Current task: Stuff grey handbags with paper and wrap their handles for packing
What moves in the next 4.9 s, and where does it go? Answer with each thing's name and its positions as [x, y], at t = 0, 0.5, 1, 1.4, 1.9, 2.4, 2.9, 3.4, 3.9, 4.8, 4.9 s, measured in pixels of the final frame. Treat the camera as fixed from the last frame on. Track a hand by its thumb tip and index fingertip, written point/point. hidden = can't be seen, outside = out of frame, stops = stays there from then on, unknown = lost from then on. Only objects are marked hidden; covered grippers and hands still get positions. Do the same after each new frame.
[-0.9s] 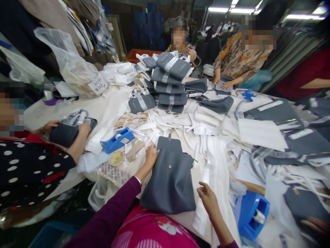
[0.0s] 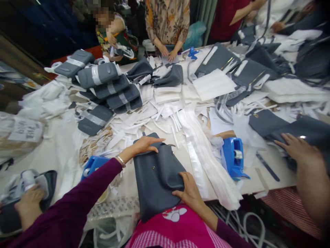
grey handbag with gold clasp: [157, 179] [157, 175] [157, 173] [156, 171] [162, 171] [154, 176] [152, 174] [157, 167] [157, 168] [151, 168] [152, 168]
left hand: [161, 153]/[166, 142] [168, 160]/[171, 159] [169, 153]/[169, 155] [167, 151]/[169, 151] [123, 167]/[125, 167] [147, 184]/[144, 176] [146, 184]/[141, 173] [146, 176]/[147, 176] [149, 185]/[147, 189] [149, 183]/[148, 185] [148, 183]/[147, 185]
right hand: [176, 191]/[179, 174] [175, 193]/[178, 174] [179, 185]/[182, 177] [177, 168]/[174, 160] [166, 156]/[165, 155] [152, 156]/[149, 147] [144, 161]/[142, 159] [144, 157]/[143, 155] [143, 162]/[140, 161] [139, 164]/[143, 161] [138, 162]/[143, 160]

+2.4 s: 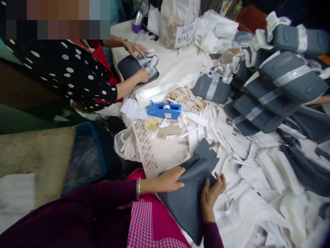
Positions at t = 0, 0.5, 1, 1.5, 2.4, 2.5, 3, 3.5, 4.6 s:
grey handbag with gold clasp: [191, 189] [193, 190] [196, 190] [190, 185] [193, 183] [192, 183] [186, 182] [185, 178] [181, 181]
left hand: [185, 187]/[188, 176] [184, 184]/[189, 170] [184, 172]/[179, 169] [171, 173]/[167, 171] [179, 179]/[174, 175] [178, 176]/[173, 174] [186, 161]/[185, 156] [184, 156]/[183, 156] [192, 169]/[196, 167]
right hand: [209, 179]/[216, 172] [200, 169]/[200, 165] [202, 167]/[203, 163] [192, 161]/[191, 156] [194, 161]/[196, 163] [194, 159]/[195, 162] [201, 157]/[201, 153] [215, 181]/[216, 173] [204, 186]/[207, 183]

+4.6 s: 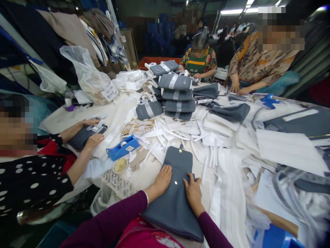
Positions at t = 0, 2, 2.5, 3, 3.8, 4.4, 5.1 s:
translucent tissue paper sheet: [273, 196] [273, 196] [270, 192] [270, 191] [292, 185] [173, 176] [176, 176]
left hand: [169, 175]/[173, 170] [176, 184]/[183, 177] [177, 185]/[182, 177] [180, 184]/[184, 177] [178, 186]/[183, 178] unknown
right hand: [186, 179]/[189, 175] [274, 191]/[280, 182] [272, 192]/[274, 190] [281, 195]/[277, 194] [302, 182]/[289, 179] [177, 172]/[173, 163] [183, 175]/[180, 165]

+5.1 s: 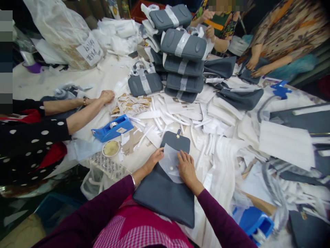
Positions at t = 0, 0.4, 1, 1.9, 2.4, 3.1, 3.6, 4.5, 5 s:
translucent tissue paper sheet: [173, 164] [176, 158] [173, 151] [170, 160] [172, 161] [170, 164] [171, 167] [172, 168] [174, 170]
left hand: [164, 155]/[166, 149] [166, 158]/[165, 148] [156, 149]/[165, 150] [161, 156]/[160, 145] [161, 156]/[161, 145] [159, 155]/[161, 142] [172, 160]/[171, 156] [175, 163]/[171, 153] [176, 163]/[177, 154]
right hand: [180, 163]/[177, 153] [188, 155]/[192, 147] [190, 142]/[193, 141] [165, 168]/[169, 156] [189, 153]/[189, 147] [167, 166]/[166, 155] [171, 163]/[176, 157] [176, 163]/[179, 155] [179, 163]/[183, 161]

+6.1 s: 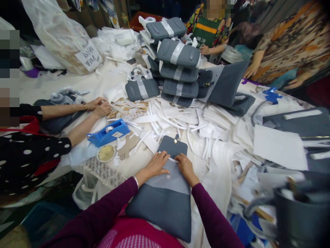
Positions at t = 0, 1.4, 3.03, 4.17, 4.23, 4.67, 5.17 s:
grey handbag with gold clasp: [164, 190] [163, 190] [161, 202] [163, 203] [163, 202] [161, 199] [159, 197]
translucent tissue paper sheet: [168, 176] [166, 177] [159, 189] stops
left hand: [170, 173]/[172, 157] [168, 175]/[170, 163] [156, 183]/[153, 160] [153, 186]/[151, 162] [153, 185]/[151, 162] [154, 185]/[150, 162] [152, 180]/[149, 161]
right hand: [180, 162]/[174, 162] [176, 145]/[178, 145] [165, 176]/[169, 180] [166, 184]/[167, 185] [166, 184]/[166, 185] [161, 185]/[161, 184] [159, 186]/[159, 185]

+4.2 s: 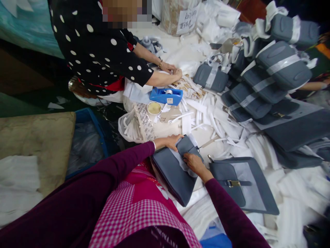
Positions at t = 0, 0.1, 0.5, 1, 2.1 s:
translucent tissue paper sheet: [180, 161] [180, 161] [180, 161] [180, 161] [189, 165]
left hand: [177, 153]/[184, 137] [177, 153]/[183, 137] [177, 153]/[183, 137] [178, 149]/[184, 135] [181, 165]/[190, 162]
right hand: [186, 160]/[185, 161] [186, 160]/[184, 161] [182, 158]/[180, 157] [181, 157]/[179, 157] unknown

